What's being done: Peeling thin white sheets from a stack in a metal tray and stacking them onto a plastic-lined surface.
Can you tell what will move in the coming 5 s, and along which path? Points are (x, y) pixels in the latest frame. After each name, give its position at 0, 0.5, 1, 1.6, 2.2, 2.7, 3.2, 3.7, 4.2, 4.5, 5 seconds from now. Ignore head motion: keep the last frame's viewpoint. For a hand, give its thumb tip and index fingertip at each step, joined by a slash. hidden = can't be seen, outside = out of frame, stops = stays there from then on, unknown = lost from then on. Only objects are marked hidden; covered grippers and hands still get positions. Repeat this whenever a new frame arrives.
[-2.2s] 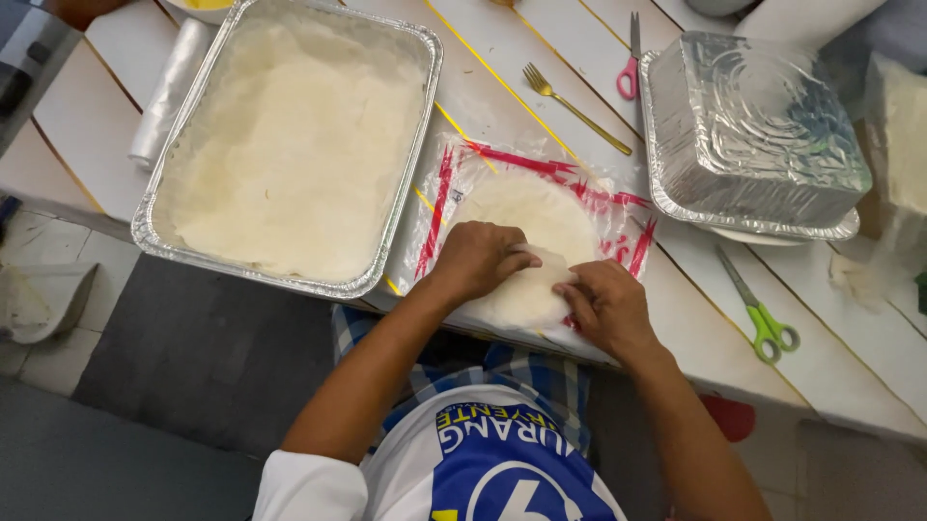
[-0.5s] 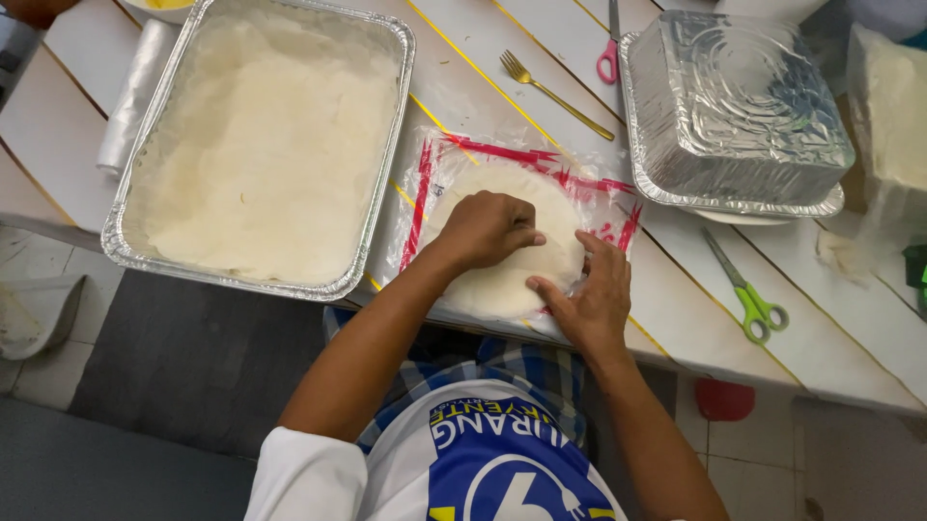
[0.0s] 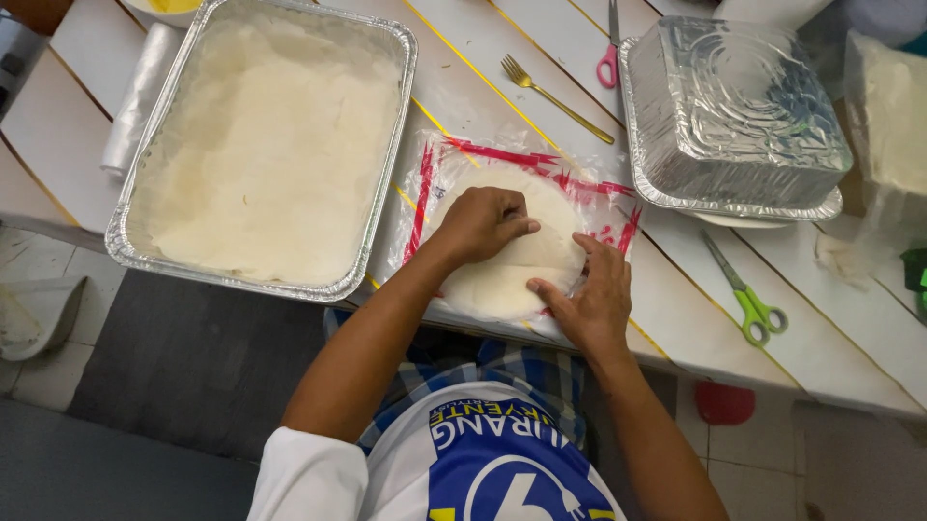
thin round white wrapper sheet: (527, 245) (548, 231) (525, 235) (504, 222) (495, 234) (488, 234) (489, 228) (494, 226) (495, 231) (517, 231) (512, 217)
left hand: (530, 225)/(520, 225) (547, 246)/(538, 240) (527, 220)/(517, 218) (527, 253)/(536, 249) (549, 333)/(546, 297) (549, 335)/(544, 295) (549, 337)/(543, 296) (550, 342)/(542, 298) (551, 344)/(541, 306) (532, 248)/(512, 198) (494, 209)/(489, 204)
right hand: (533, 276)/(579, 233) (539, 275)/(574, 225) (533, 274)/(583, 219) (536, 244)/(539, 232) (522, 231)/(523, 223) (515, 239)/(508, 229) (509, 217)/(510, 208) (526, 248)/(522, 208) (531, 221)/(512, 215) (537, 225)/(522, 210) (539, 266)/(557, 241)

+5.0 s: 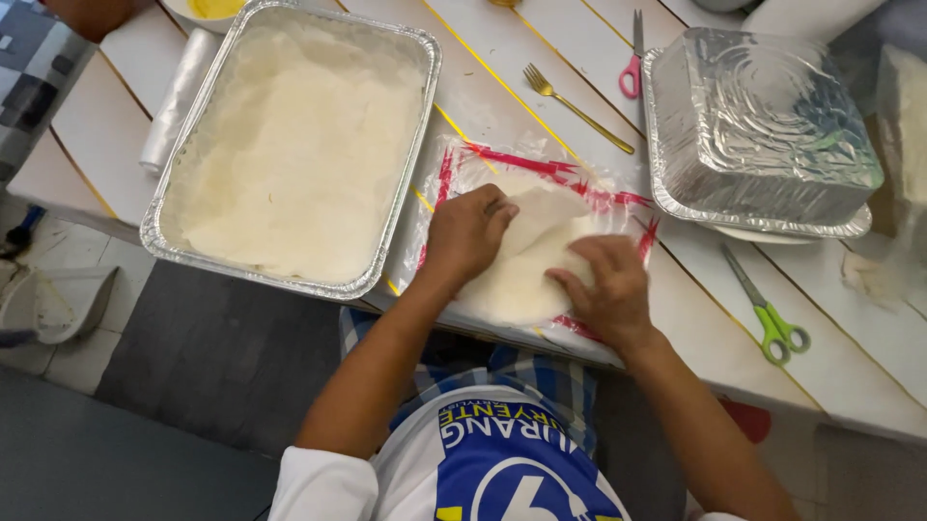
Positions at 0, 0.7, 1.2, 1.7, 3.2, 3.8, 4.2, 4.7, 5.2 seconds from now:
thin round white wrapper sheet: (529, 221) (548, 215) (526, 218) (522, 212) (506, 217) (509, 220) (502, 218) (495, 215) (487, 206)
left hand: (511, 212)/(506, 208) (544, 229)/(534, 214) (514, 203)/(501, 205) (506, 199)/(495, 203) (490, 197)/(473, 203) (504, 194)/(496, 190) (491, 192)/(480, 193) (480, 187)/(468, 192) (470, 175)/(464, 177)
right hand: (553, 271)/(573, 247) (531, 265)/(540, 252) (536, 264)/(537, 250) (533, 264)/(536, 246) (528, 256)/(535, 245) (523, 254)/(530, 232) stops

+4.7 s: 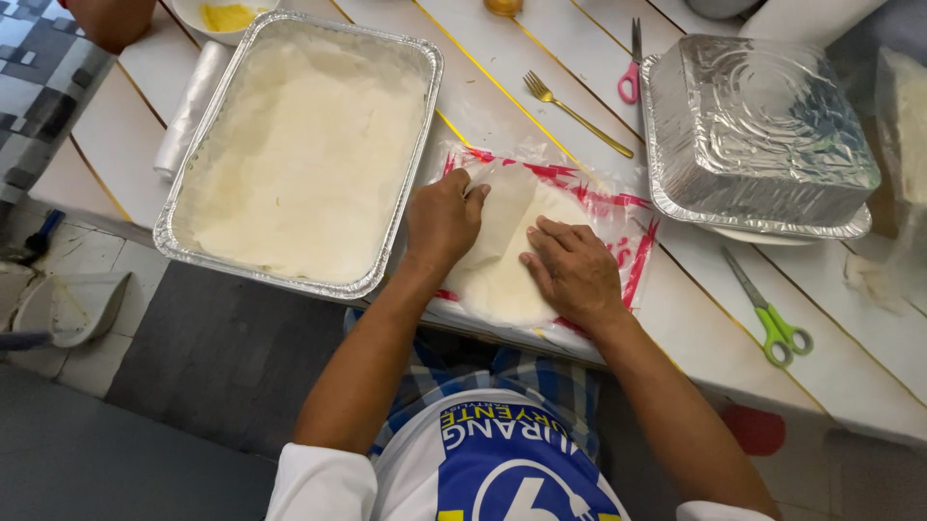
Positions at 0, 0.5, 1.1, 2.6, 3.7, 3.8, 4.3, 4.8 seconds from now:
thin round white wrapper sheet: (495, 217) (487, 208) (481, 204) (441, 180) (454, 176) (452, 173) (439, 168) (437, 167)
left hand: (481, 189)/(469, 194) (471, 177)/(465, 180) (467, 165)/(461, 165) (420, 138)/(408, 144) (463, 125)/(433, 131) (460, 121)/(427, 126) (436, 112)/(396, 129) (438, 112)/(403, 125)
right hand: (525, 253)/(530, 233) (524, 254)/(530, 233) (523, 254)/(529, 233) (522, 254)/(527, 234) (469, 269)/(463, 243) (468, 268)/(464, 242) (468, 270)/(468, 241) (462, 255)/(467, 217)

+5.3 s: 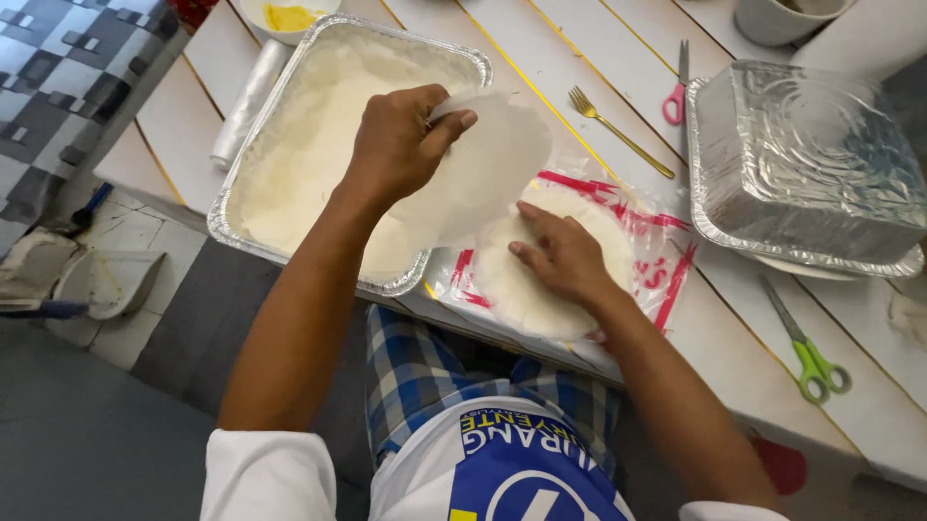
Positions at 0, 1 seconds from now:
thin round white wrapper sheet: (472, 171) (436, 147)
left hand: (468, 115)/(436, 140) (372, 86)/(388, 108)
right hand: (516, 245)/(521, 203) (469, 227)/(469, 221)

